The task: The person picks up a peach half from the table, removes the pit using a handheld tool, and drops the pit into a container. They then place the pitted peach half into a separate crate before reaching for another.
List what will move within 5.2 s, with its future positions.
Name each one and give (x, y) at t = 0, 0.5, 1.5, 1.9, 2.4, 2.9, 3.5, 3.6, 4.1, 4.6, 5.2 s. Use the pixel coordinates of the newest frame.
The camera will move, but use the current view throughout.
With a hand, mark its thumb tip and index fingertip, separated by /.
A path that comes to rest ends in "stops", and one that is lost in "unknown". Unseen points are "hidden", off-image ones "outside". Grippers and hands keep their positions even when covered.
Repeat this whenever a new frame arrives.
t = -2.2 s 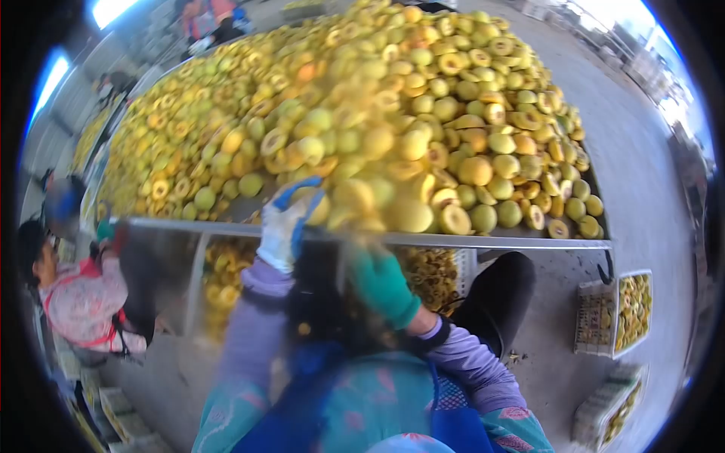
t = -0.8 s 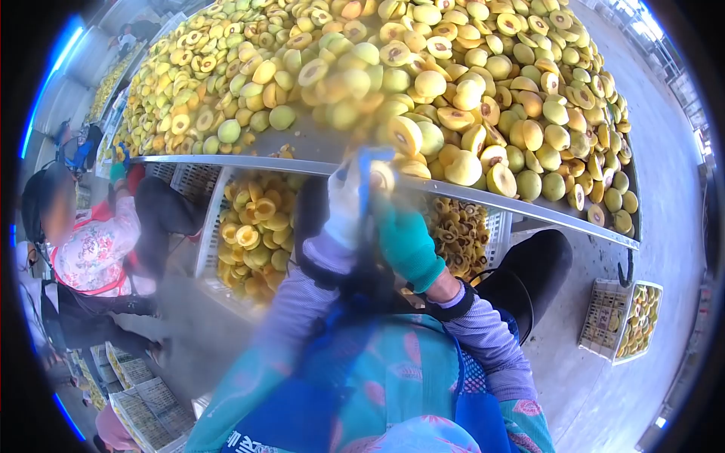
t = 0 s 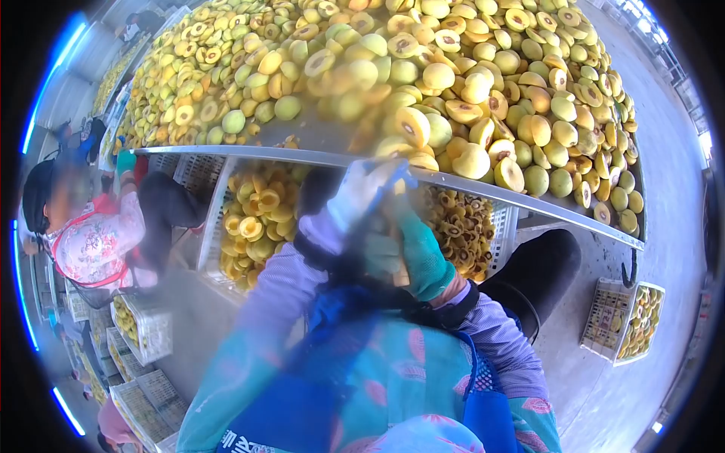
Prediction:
wooden-handled pitting tool: (394, 232) (392, 238) (445, 242) (396, 200) (388, 196) (393, 199) (414, 227) (411, 228) (406, 239) (391, 202) (389, 203)
yellow peach half: (397, 183) (307, 186) hidden hidden hidden hidden hidden hidden hidden hidden hidden
yellow peach half: (411, 127) (411, 127) (421, 130) (398, 155) (395, 163) (406, 167) (417, 184) (418, 181) hidden hidden hidden
yellow peach half: hidden hidden hidden hidden hidden hidden (397, 146) (397, 146) (390, 150) (384, 163) (398, 171)
left hand: (403, 168)/(408, 171) (332, 176)/(327, 166) (415, 131)/(429, 110) (404, 162)/(412, 129) (397, 162)/(394, 137) (405, 168)/(405, 141) (411, 156)/(425, 164) (409, 150)/(430, 166) (385, 151)/(373, 129) (397, 178)/(395, 160) (405, 182)/(410, 162)
right hand: (396, 201)/(382, 225) (402, 203)/(391, 244) (439, 225)/(431, 216) (400, 192)/(396, 178) (390, 209)/(384, 189) (391, 212)/(392, 180) (414, 195)/(399, 229) (417, 192)/(406, 229) (408, 212)/(396, 229) (391, 194)/(394, 188) (393, 200)/(388, 201)

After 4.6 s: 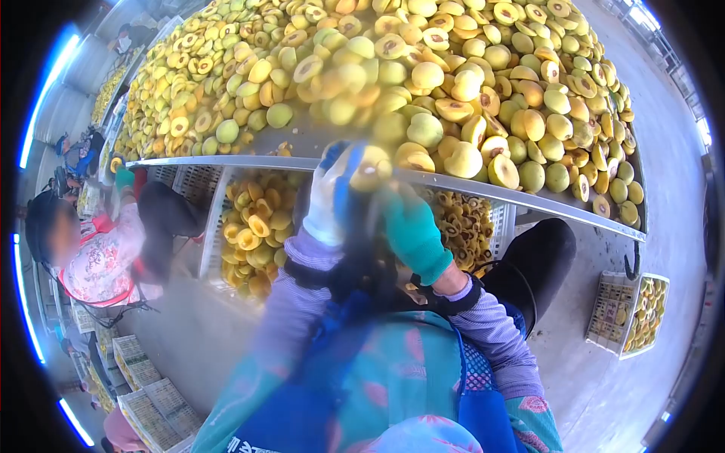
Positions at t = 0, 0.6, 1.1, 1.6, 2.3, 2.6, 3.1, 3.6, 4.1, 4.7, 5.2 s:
wooden-handled pitting tool: (381, 206) (379, 207) (383, 206) (387, 205) (392, 220) (392, 238) (410, 259) (373, 178) (371, 197) (380, 212) (382, 231)
yellow peach half: (370, 168) (385, 175) (393, 172) (396, 174) (404, 185) (411, 184) hidden hidden hidden hidden hidden
yellow peach half: hidden hidden hidden hidden hidden hidden hidden (346, 117) (370, 164) (388, 173) (392, 186)
left hand: (385, 182)/(382, 164) (393, 185)/(396, 165) (399, 180)/(395, 153) (400, 174)/(400, 153) (405, 182)/(405, 167) (416, 164)/(423, 165) (265, 173)/(257, 158) (345, 131)/(339, 99) (380, 173)/(371, 138) (385, 168)/(387, 153) (399, 179)/(407, 169)
right hand: (380, 198)/(384, 192) (382, 204)/(378, 205) (386, 211)/(388, 185) (387, 217)/(390, 190) (396, 218)/(379, 235) (399, 198)/(381, 227) (406, 223)/(399, 242) (367, 171)/(372, 174) (370, 214)/(366, 182) (377, 216)/(374, 193) (384, 196)/(372, 221)

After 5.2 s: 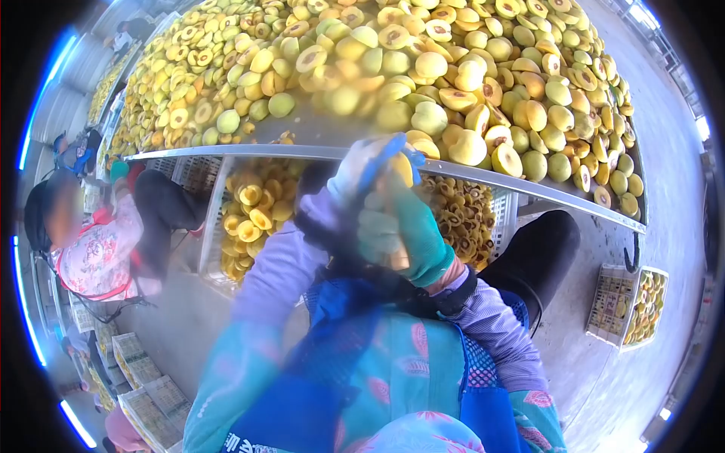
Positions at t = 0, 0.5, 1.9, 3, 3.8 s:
wooden-handled pitting tool: (391, 215) (403, 232) (386, 189) (396, 217) (381, 234)
yellow peach half: hidden hidden (394, 156) (395, 165) (261, 203)
left hand: (407, 163)/(414, 154) (279, 171)/(263, 165) (390, 157)/(396, 132) (383, 141)/(404, 153) (261, 195)/(255, 189)
right hand: (392, 180)/(381, 205) (401, 201)/(395, 223) (385, 198)/(380, 173) (403, 176)/(393, 209) (375, 194)/(372, 229)

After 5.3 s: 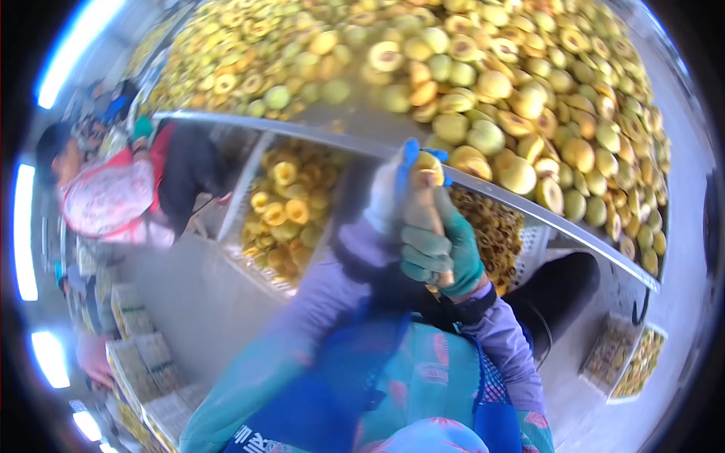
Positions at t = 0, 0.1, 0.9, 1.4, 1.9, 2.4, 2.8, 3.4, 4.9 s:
wooden-handled pitting tool: (432, 221) (440, 223) (420, 210) (415, 186) (430, 190) (437, 194) (449, 230) (469, 237) (470, 188)
yellow peach half: (426, 170) (360, 171) hidden hidden hidden hidden hidden hidden hidden
yellow peach half: hidden hidden hidden (365, 102) (420, 151) (452, 162) (468, 180) (336, 193) hidden
left hand: (417, 161)/(424, 165) (363, 172)/(364, 157) (276, 134)/(269, 133) (368, 103)/(374, 92) (416, 141)/(428, 135) (456, 168)/(461, 146) (462, 189)/(475, 181) (319, 172)/(337, 171) (461, 137)/(485, 146)
right hand: (440, 193)/(435, 226) (453, 194)/(443, 224) (425, 181)/(410, 209) (412, 179)/(408, 181) (424, 203)/(425, 173) (431, 194)/(431, 183) (452, 200)/(433, 222) (467, 206)/(461, 216) (468, 191)/(475, 174)

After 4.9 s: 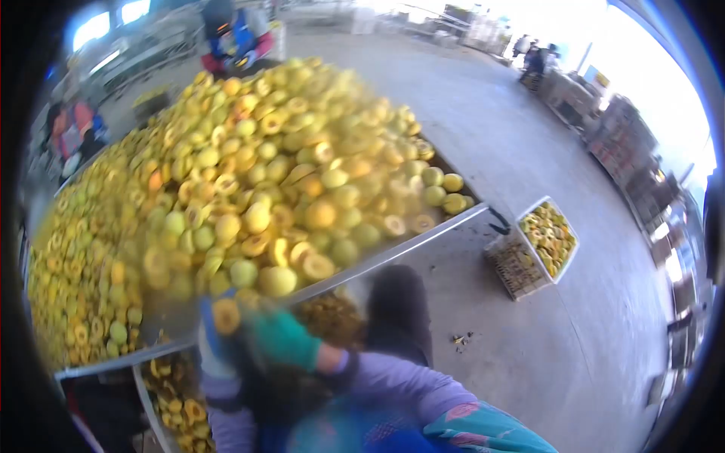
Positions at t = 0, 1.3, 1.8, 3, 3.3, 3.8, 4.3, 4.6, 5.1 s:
wooden-handled pitting tool: (249, 323) (242, 376) (260, 358) (243, 344) (246, 344) (257, 363) (276, 369) (229, 346) (248, 345)
yellow peach half: (227, 315) (216, 343) hidden hidden hidden hidden hidden hidden hidden
yellow peach half: hidden hidden (179, 264) (234, 318) (236, 318) (241, 331) hidden hidden hidden
yellow peach half: hidden hidden hidden (170, 314) (170, 314) (170, 314) (174, 302) (193, 312) (235, 327)
left hand: (211, 304)/(231, 293) (198, 342)/(203, 329) (192, 293)/(186, 276) (233, 319)/(223, 301) (235, 320)/(231, 301) (242, 333)/(234, 308) (179, 312)/(162, 302) (200, 316)/(187, 296) (235, 319)/(234, 306)
right hand: (250, 325)/(245, 311) (229, 351)/(241, 378) (254, 335)/(258, 356) (242, 357)/(234, 336) (243, 359)/(238, 348) (246, 337)/(250, 364) (262, 346)/(264, 365) (225, 341)/(228, 339) (246, 359)/(244, 347)

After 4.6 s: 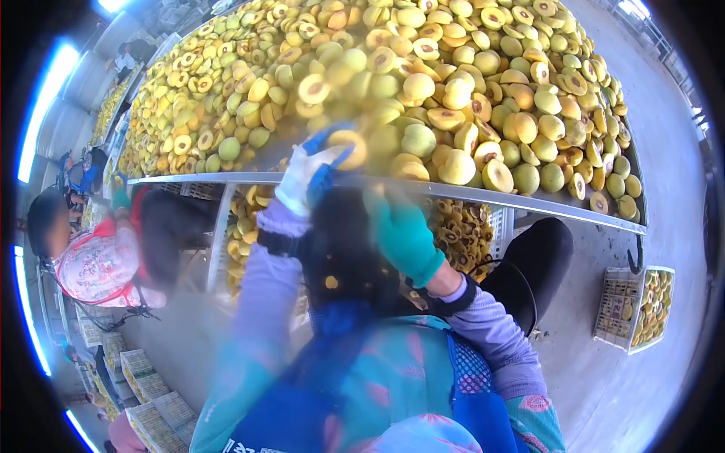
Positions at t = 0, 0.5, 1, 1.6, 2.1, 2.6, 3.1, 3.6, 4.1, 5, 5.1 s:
wooden-handled pitting tool: (372, 206) (389, 216) (410, 251) (413, 248) (402, 155) (394, 204) (399, 206) (389, 231) (411, 260) (376, 201) (367, 204)
yellow peach half: (346, 149) (397, 189) (324, 208) hidden hidden hidden hidden hidden hidden hidden hidden
yellow peach half: (314, 88) (314, 88) (314, 88) (288, 77) (374, 168) (392, 174) (402, 175) (399, 185) hidden hidden hidden
left hand: (352, 158)/(346, 131) (401, 180)/(404, 166) (337, 203)/(330, 182) (321, 93)/(301, 72) (373, 164)/(383, 144) (402, 184)/(399, 157) (406, 174)/(400, 149) (398, 187)/(402, 160) (291, 186)/(283, 176) (369, 164)/(376, 156) (369, 164)/(370, 157)
right hand: (370, 198)/(374, 198) (378, 229)/(383, 215) (415, 214)/(408, 241) (410, 217)/(391, 227) (391, 161)/(385, 165) (390, 211)/(395, 200) (388, 219)/(392, 191) (391, 204)/(374, 231) (409, 223)/(396, 241) (374, 201)/(366, 186) (367, 208)/(359, 195)

